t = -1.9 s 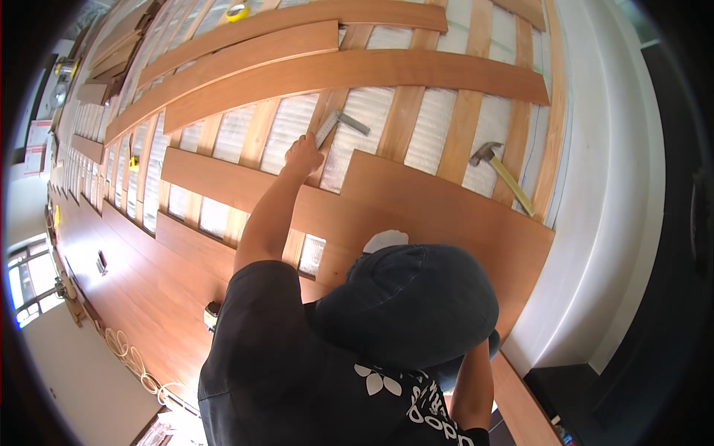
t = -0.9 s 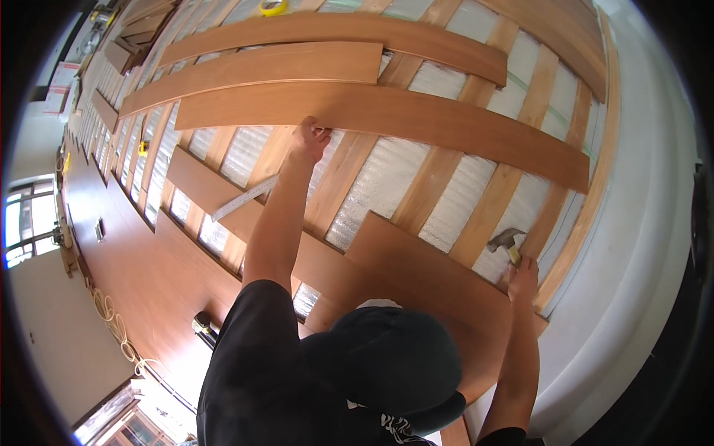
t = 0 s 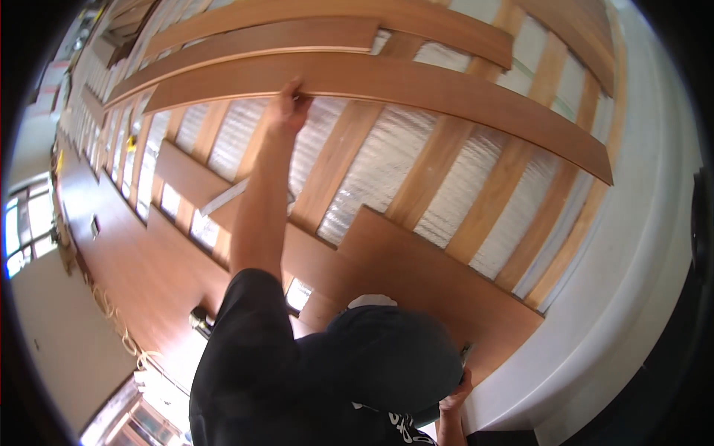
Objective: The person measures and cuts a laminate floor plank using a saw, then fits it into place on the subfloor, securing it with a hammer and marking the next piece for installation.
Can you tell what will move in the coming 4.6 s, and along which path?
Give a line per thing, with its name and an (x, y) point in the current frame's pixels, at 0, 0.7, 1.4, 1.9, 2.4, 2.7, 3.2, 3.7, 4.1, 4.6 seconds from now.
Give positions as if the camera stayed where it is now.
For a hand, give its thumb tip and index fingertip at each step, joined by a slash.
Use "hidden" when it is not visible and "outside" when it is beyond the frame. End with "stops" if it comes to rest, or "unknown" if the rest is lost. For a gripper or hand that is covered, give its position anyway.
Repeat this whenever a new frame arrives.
long brown laminate plank: (374, 77) (362, 95) (451, 174) (434, 199) (405, 182) (367, 168) (359, 170) (368, 165) (364, 153) (370, 155)
stacked pair of long laminate planks: (229, 47) (229, 47) (229, 47) (229, 47) (229, 47) (229, 47) (247, 50) (285, 15) stops
left hand: (296, 85)/(297, 82) (291, 103)/(290, 94) (290, 126)/(299, 119) (301, 141)/(311, 133) (308, 154)/(316, 157) (320, 156)/(312, 166) (333, 55)/(338, 63) (353, 55)/(349, 54) (350, 115)/(343, 111) (301, 167)/(287, 161)
right hand: (452, 372)/(456, 372) (452, 389)/(458, 384) (446, 357)/(458, 352) (448, 351)/(460, 345) (487, 337)/(494, 333) (537, 271)/(544, 263) (525, 247)/(538, 237) (530, 249)/(542, 238) (529, 246)/(543, 236) (535, 269)/(532, 275)

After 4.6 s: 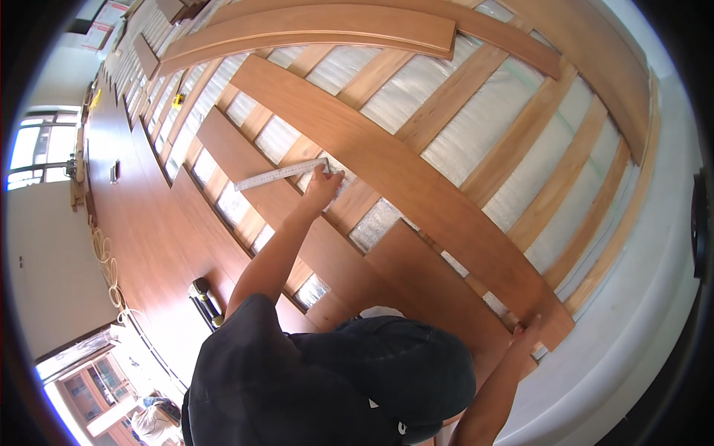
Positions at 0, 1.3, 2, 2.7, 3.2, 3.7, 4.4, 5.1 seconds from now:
long brown laminate plank: (402, 176) (441, 203) (454, 241) (454, 242) (444, 231) (422, 220) (421, 201) (421, 201)
left hand: (342, 170)/(328, 161) (345, 128)/(330, 123) (430, 164)/(424, 161) (433, 166)/(426, 162) (440, 180)/(431, 181) (447, 229)/(449, 199) (301, 324)/(311, 318) (285, 285)/(287, 281)
right hand: (538, 313)/(533, 320) (537, 283)/(553, 284) (537, 306)/(548, 305) (537, 308)/(547, 305) (541, 314)/(546, 312) (539, 316)/(551, 313) (435, 385)/(443, 377) (377, 375)/(387, 371)

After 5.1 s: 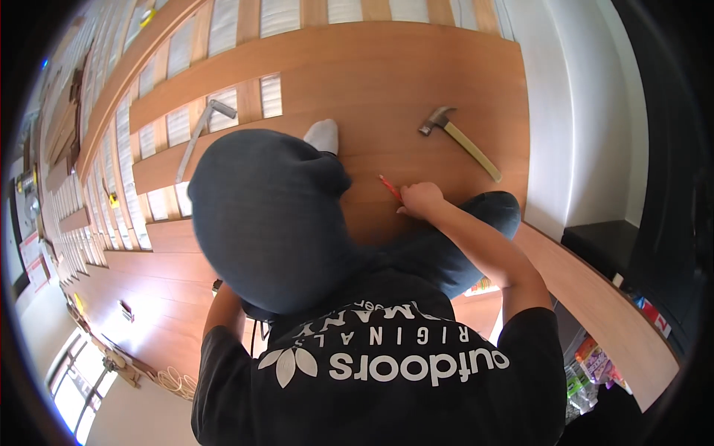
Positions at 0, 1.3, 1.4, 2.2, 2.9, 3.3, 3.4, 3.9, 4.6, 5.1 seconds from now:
metal try square: (197, 129) (186, 39) (196, 38) (272, 56) (269, 57) (270, 56) (270, 56) (272, 61) (267, 62) hidden
red pencil: (392, 190) (323, 55) (316, 53) (304, 43) (279, 23) (275, 26) (276, 27) (300, 32) (455, 123) (533, 307)
left hand: (273, 216)/(274, 214) (153, 45)/(156, 45) (164, 37)/(167, 38) (268, 36)/(266, 30) (266, 37)/(264, 30) (266, 38)/(264, 31) (265, 37)/(263, 31) (261, 38)/(260, 32) (259, 44)/(257, 32) (377, 88)/(377, 73)
right hand: (404, 208)/(412, 199) (347, 86)/(349, 84) (341, 82)/(343, 81) (329, 74)/(333, 74) (299, 44)/(304, 44) (293, 48)/(296, 47) (295, 49)/(298, 48) (325, 58)/(327, 57) (426, 152)/(456, 131) (510, 279)/(520, 279)

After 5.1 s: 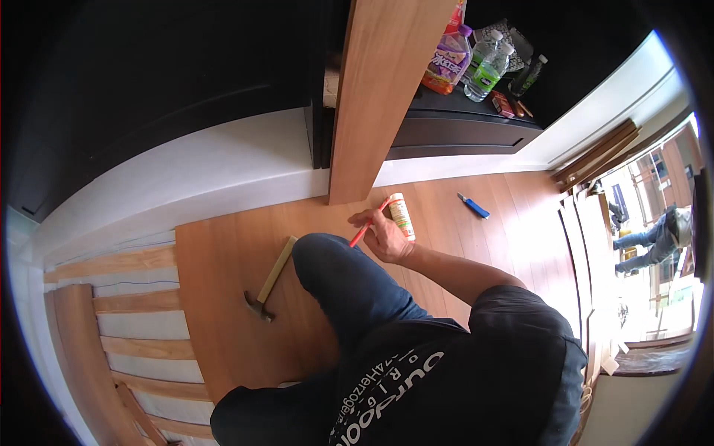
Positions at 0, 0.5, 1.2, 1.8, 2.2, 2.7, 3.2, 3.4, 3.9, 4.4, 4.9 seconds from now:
red pencil: (368, 225) (413, 108) (279, 189) (290, 251) (290, 244) (286, 224) (291, 245) (289, 244) (283, 249) (393, 213) (426, 223)
short brown laminate plank: (385, 72) (371, 84) (213, 149) (168, 330) (181, 326) (185, 325) (174, 326) (172, 313) (160, 310) (188, 300) (306, 208)
left hand: (237, 364)/(226, 360) (235, 392)/(239, 378) (170, 352)/(143, 342) (151, 352)/(163, 364) (159, 333)/(169, 344) (193, 315)/(187, 316) (181, 339)/(171, 341) (179, 339)/(163, 342) (167, 346)/(161, 353) (157, 352)/(146, 351) (268, 220)/(259, 208)
right hand: (362, 228)/(358, 218) (392, 97)/(406, 80) (218, 160)/(202, 132) (286, 261)/(277, 251) (287, 254)/(280, 247) (293, 246)/(292, 238) (288, 253)/(281, 246) (285, 254)/(279, 246) (279, 261)/(279, 250) (371, 218)/(389, 201) (412, 228)/(424, 214)

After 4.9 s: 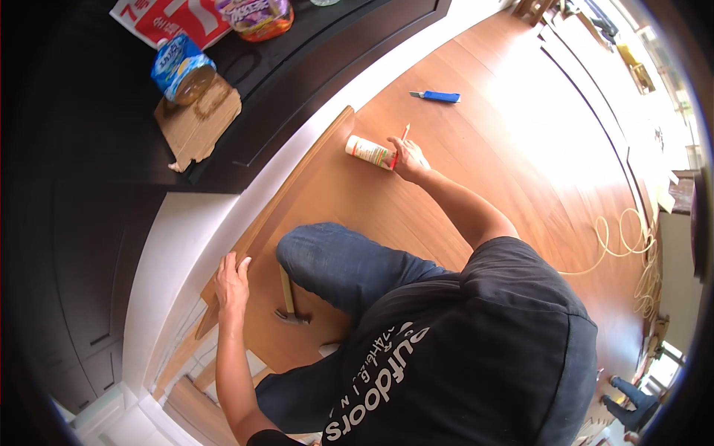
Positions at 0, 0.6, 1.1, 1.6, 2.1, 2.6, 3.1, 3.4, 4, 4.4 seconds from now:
red pencil: (400, 145) (471, 153) (469, 150) (476, 149) (481, 146) (475, 148) (472, 151) (472, 147) (551, 206) (584, 165)
short brown laminate plank: (273, 217) (306, 174) (298, 159) (304, 141) stops
left hand: (245, 260)/(233, 255) (288, 197)/(279, 190) (272, 193)/(268, 180) (245, 268)/(243, 268) (257, 221)/(256, 225) (271, 237)/(268, 235) (347, 211)/(344, 197) (431, 165)/(428, 154) (523, 97)/(519, 80) (519, 101)/(517, 82)
right hand: (388, 158)/(393, 137) (459, 148)/(470, 146) (457, 145)/(465, 144) (465, 143)/(473, 143) (467, 141)/(476, 141) (464, 144)/(470, 144) (461, 145)/(471, 144) (468, 149)/(477, 142) (545, 202)/(551, 196) (575, 162)/(586, 155)

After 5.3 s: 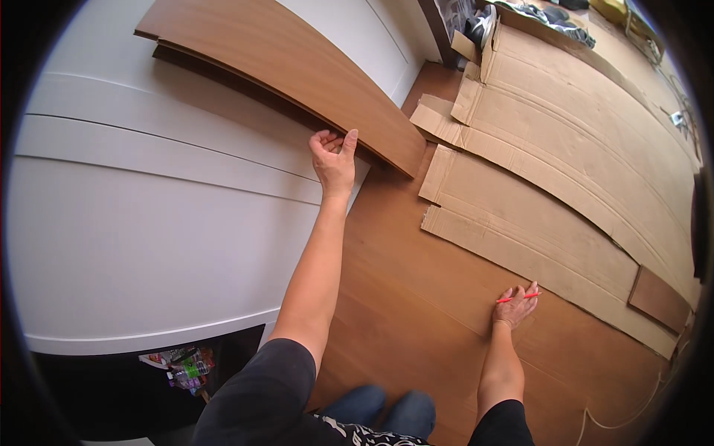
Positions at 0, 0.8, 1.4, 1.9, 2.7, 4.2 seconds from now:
red pencil: (518, 298) (525, 286) (416, 339) (333, 364) (296, 402) (295, 401)
short brown laminate plank: (296, 72) (274, 185) outside outside outside (291, 442)
left hand: (358, 135)/(337, 138) (252, 314)/(249, 302) outside outside outside outside
right hand: (514, 290)/(522, 287) (513, 282)/(522, 279) (478, 342)/(490, 332) (333, 368)/(325, 364) (300, 403)/(290, 399) (302, 405)/(291, 398)

